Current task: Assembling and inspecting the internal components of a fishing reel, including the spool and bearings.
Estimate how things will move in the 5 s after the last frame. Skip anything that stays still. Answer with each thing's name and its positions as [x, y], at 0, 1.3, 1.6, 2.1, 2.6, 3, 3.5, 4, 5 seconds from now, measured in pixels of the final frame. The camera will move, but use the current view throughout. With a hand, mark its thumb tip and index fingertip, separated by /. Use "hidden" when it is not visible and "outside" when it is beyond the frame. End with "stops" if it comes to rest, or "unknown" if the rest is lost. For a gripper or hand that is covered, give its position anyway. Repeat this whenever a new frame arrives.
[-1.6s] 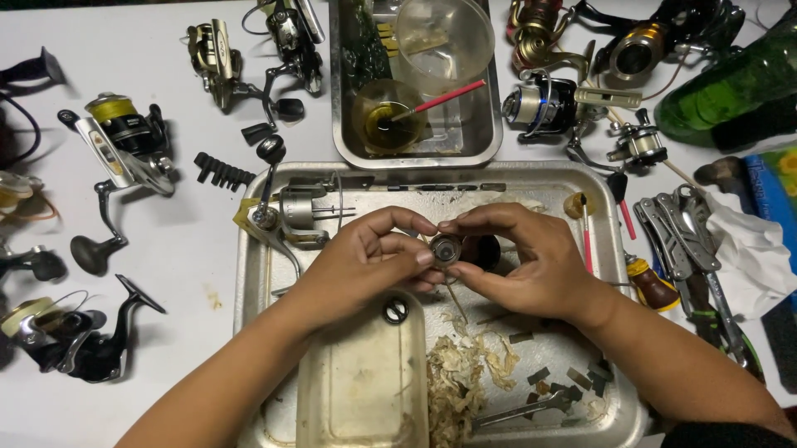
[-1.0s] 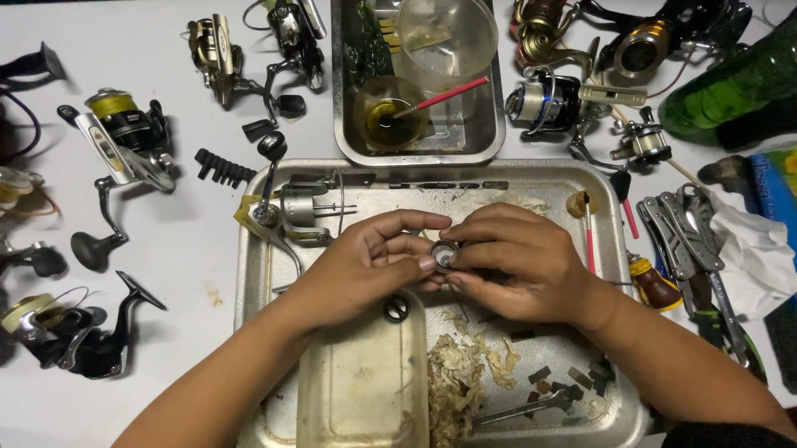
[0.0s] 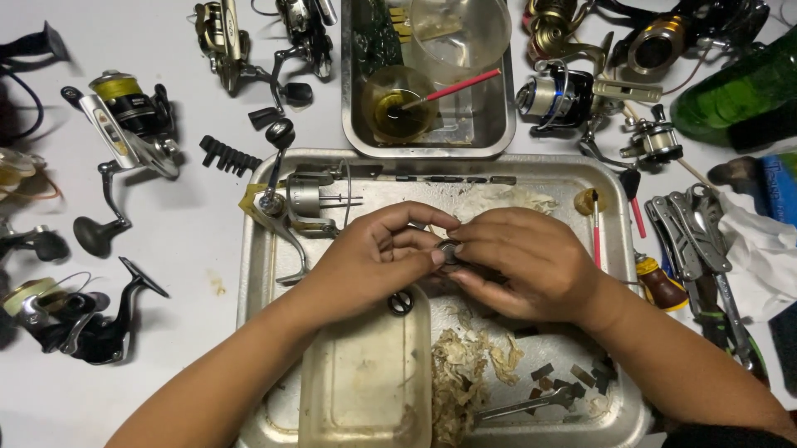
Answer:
small round metal reel part: [448, 251] [427, 235] [426, 245] [425, 247] [424, 243] [423, 245] [426, 250] [442, 271] [435, 271]
thin wooden stick: [460, 294] [460, 294] [460, 294] [460, 294] [460, 294] [433, 277] [499, 325] [504, 255] [454, 269]
screwdriver with clear and red handle: hidden [547, 277] [645, 286] [578, 236] [564, 237] stops
left hand: [435, 258]/[451, 221] [417, 235]/[430, 213] [416, 243]/[433, 228] [416, 244]/[434, 225] [413, 236]/[433, 220] [410, 234]/[433, 221] [416, 244]/[438, 225] [430, 270]/[458, 249] [430, 267]/[456, 250]
right hand: [450, 271]/[454, 259] [610, 280]/[603, 273] [663, 288]/[663, 272] [593, 291]/[590, 270] [522, 306]/[523, 294] [462, 298]/[460, 295] [550, 353]/[533, 330] [489, 264]/[486, 255] [462, 276]/[459, 265]

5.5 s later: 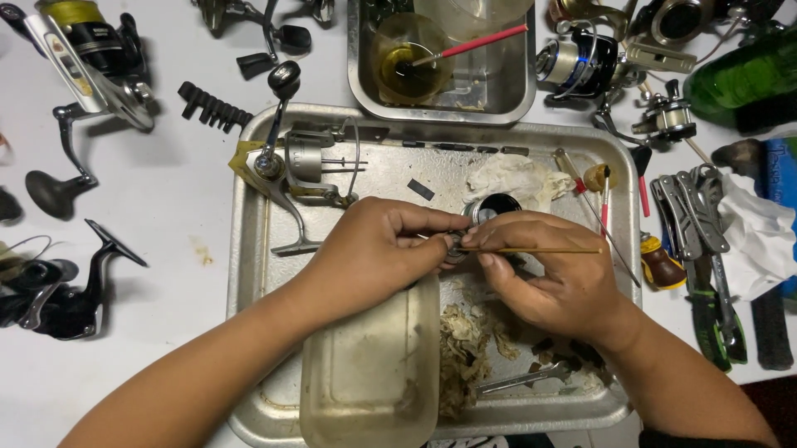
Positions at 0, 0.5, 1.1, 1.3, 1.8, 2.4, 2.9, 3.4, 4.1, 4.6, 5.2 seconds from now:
thin wooden stick: [532, 250] [528, 254] [526, 262] [524, 262] [526, 269] [532, 264] [532, 264] [526, 272] [530, 276] [526, 279] [522, 282]
left hand: [449, 242]/[476, 223] [449, 241]/[475, 224] [446, 242]/[477, 228] [445, 244]/[475, 230] [447, 243]/[474, 227] [441, 244]/[473, 233] [444, 243]/[472, 232] [444, 251]/[473, 236] [445, 252]/[473, 240] [445, 253]/[475, 240] [446, 258]/[477, 238]
right hand: [482, 254]/[482, 240] [481, 256]/[478, 242] [478, 257]/[476, 244] [476, 259]/[474, 249] [478, 267]/[476, 258] [483, 263]/[480, 252] [482, 265]/[480, 252] [476, 267]/[475, 253] [478, 271]/[480, 263] [475, 274]/[476, 264] [473, 275]/[473, 266]

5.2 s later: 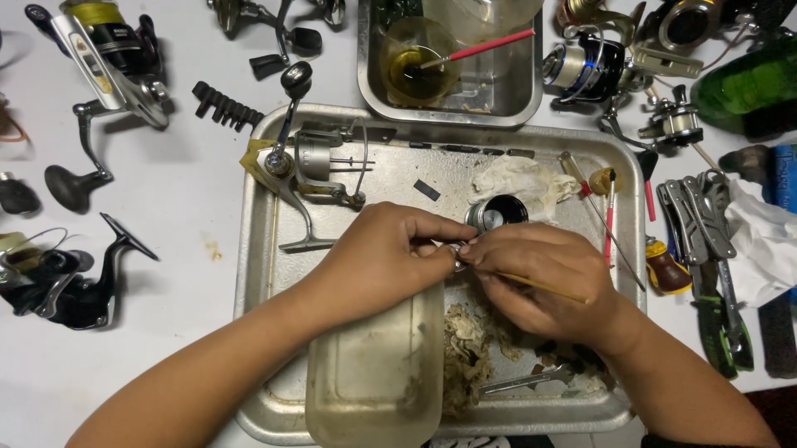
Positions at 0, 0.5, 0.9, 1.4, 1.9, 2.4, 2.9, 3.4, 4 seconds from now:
thin wooden stick: [526, 281] [524, 286] [528, 277] [529, 283] [529, 284] [529, 285] [554, 253] [545, 263] [543, 271]
left hand: [451, 258]/[482, 238] [452, 262]/[485, 236] [451, 269]/[487, 234] [448, 261]/[485, 232] [449, 263]/[486, 223] [451, 260]/[484, 218] [457, 268]/[485, 217] [474, 281]/[489, 214] [472, 280]/[493, 215]
right hand: [478, 274]/[478, 266] [475, 276]/[477, 271] [480, 270]/[483, 260] [480, 273]/[484, 265] [478, 273]/[481, 263] [475, 273]/[480, 263] [502, 252]/[504, 239] [492, 264]/[495, 252] [493, 271]/[494, 256]

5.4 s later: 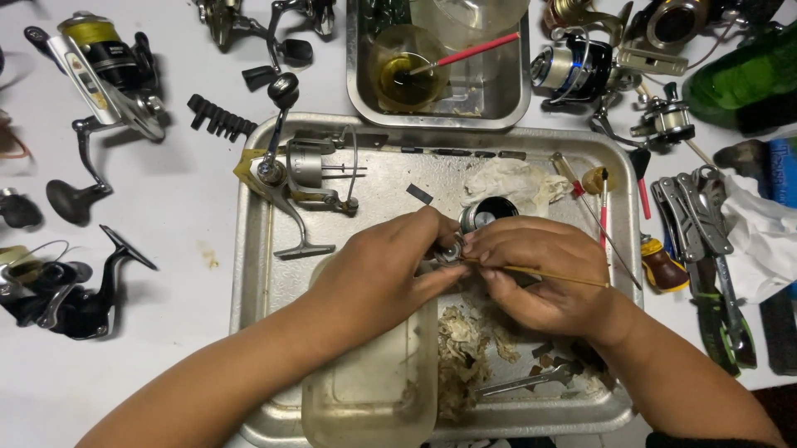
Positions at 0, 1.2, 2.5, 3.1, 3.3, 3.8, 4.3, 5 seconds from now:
thin wooden stick: [536, 273] [536, 278] [537, 278] [537, 279] [546, 275] [540, 278] [532, 281] [547, 285]
left hand: [463, 283]/[448, 243] [469, 281]/[448, 253] [467, 278]/[446, 253] [468, 273]/[446, 255] [466, 279]/[453, 236] [466, 285]/[455, 222] [468, 283]/[464, 224] [471, 283]/[465, 225]

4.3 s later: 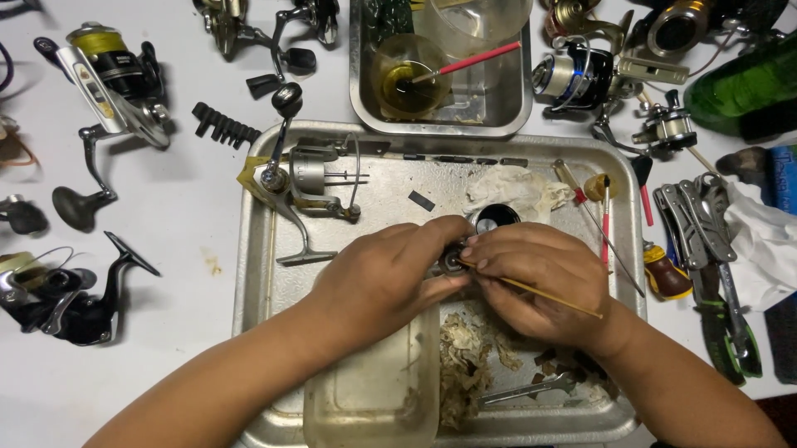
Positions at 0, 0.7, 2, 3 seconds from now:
thin wooden stick: [533, 289] [549, 292] [514, 353] [514, 353]
left hand: [469, 290]/[465, 231] [472, 289]/[466, 232] [464, 290]/[454, 159] [461, 276]/[390, 124]
right hand: [474, 278]/[481, 266] [491, 282]/[496, 266] [508, 291]/[498, 248] [456, 265]/[442, 228]

